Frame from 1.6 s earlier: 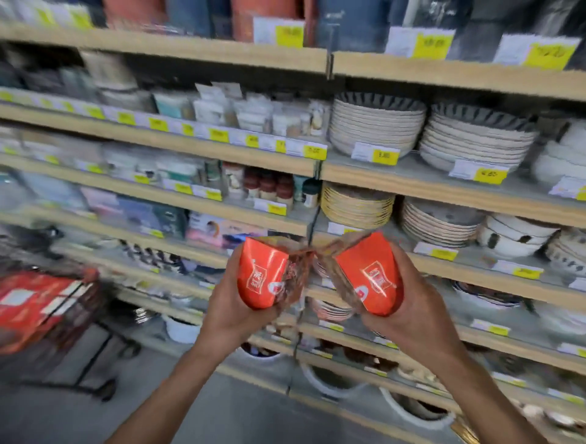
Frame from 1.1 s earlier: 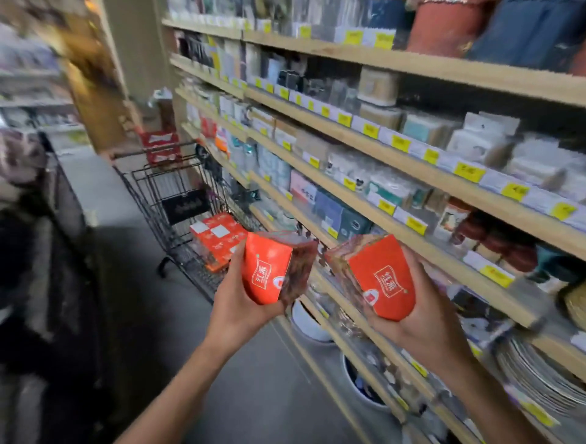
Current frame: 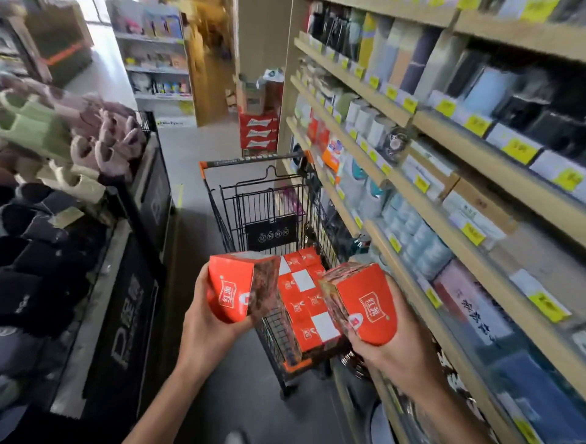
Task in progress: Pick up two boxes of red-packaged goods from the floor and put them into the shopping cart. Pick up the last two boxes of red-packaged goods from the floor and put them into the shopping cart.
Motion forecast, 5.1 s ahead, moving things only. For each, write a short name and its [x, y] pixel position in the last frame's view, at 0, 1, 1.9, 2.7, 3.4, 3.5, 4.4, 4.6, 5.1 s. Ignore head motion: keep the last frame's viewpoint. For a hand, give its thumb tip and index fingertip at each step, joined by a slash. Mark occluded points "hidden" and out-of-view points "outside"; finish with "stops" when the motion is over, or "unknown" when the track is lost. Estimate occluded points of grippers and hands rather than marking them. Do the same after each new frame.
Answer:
red food box: [243, 287] [271, 234] [264, 250] [289, 245] [296, 253] [296, 253] [296, 253] hidden hidden
red food box: [361, 302] [327, 236] [313, 251] [313, 251] [313, 251] [313, 251] [313, 251] hidden hidden
left hand: [266, 322]/[222, 261] [293, 230]/[262, 210] [284, 240]/[258, 224] [306, 238]/[285, 234] [302, 212]/[292, 202] [302, 198]/[292, 191] [321, 173]/[336, 167] [369, 207]/[390, 203] outside
right hand: [345, 340]/[384, 274] [320, 230]/[339, 205] [302, 244]/[320, 227] [313, 235]/[326, 219] [318, 215]/[323, 204] [320, 208]/[322, 198] [373, 201]/[386, 196] [429, 250]/[443, 246] outside

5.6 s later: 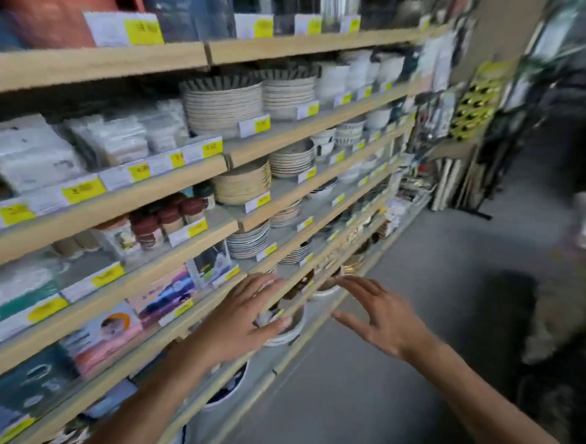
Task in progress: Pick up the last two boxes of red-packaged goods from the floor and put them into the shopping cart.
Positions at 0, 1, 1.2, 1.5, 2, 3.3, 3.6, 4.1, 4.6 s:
left hand: [287, 317]/[288, 277] [441, 287]/[464, 272] [477, 287]/[496, 276] [520, 277]/[534, 269] [536, 287]/[545, 288] [467, 384]/[472, 385] [460, 384]/[466, 387] [453, 378]/[461, 380] [448, 373]/[447, 363]
right hand: [335, 311]/[335, 279] [493, 326]/[530, 323] [519, 314]/[555, 312] [574, 309]/outside [575, 324]/outside [488, 442]/outside [485, 439]/outside [480, 438]/outside [485, 430]/outside

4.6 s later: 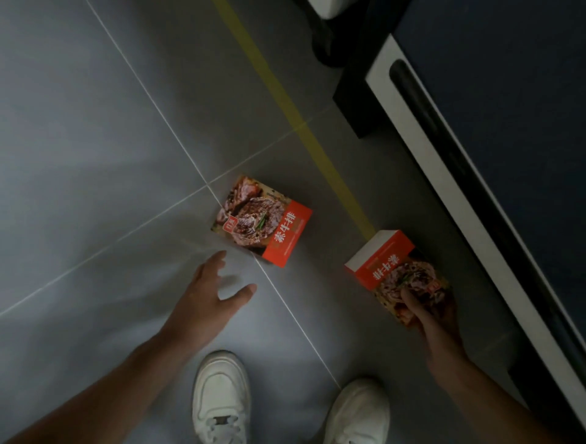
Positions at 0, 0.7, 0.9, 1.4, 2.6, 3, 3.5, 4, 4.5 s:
red food box: [400, 278] [379, 274] [374, 268] [377, 264] hidden hidden hidden hidden hidden
red food box: [262, 221] [262, 221] [259, 220] [272, 227] hidden hidden hidden hidden hidden
left hand: [256, 290]/[226, 252] [255, 261]/[211, 235] [255, 237]/[212, 223] [283, 255]/[238, 224] unknown
right hand: [404, 296]/[433, 274] [369, 300]/[416, 260] [365, 292]/[411, 247] [363, 295]/[410, 245] unknown

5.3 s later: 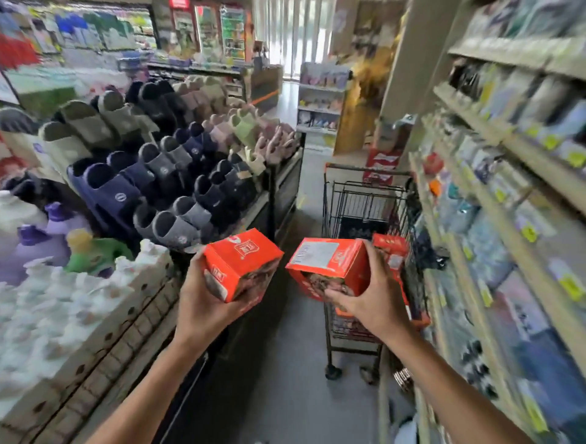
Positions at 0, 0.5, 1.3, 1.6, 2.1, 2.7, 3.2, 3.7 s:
red food box: [329, 267] [367, 223] [420, 215] [414, 231] [406, 246] [403, 253] [404, 243] [406, 243]
red food box: [242, 265] [309, 206] [375, 193] [375, 206] [375, 214] [367, 220] [366, 230] [379, 243]
left hand: [261, 294]/[226, 256] [321, 227]/[301, 194] [382, 206]/[368, 185] [381, 217]/[369, 200] [381, 222]/[368, 211] [373, 228]/[360, 216] [372, 236]/[358, 227] [391, 251]/[373, 245]
right hand: [326, 293]/[361, 238] [363, 242]/[398, 208] [414, 227]/[442, 211] [408, 239]/[434, 228] [398, 244]/[423, 246] [392, 253]/[414, 254] [397, 247]/[417, 239] [409, 248]/[425, 241]

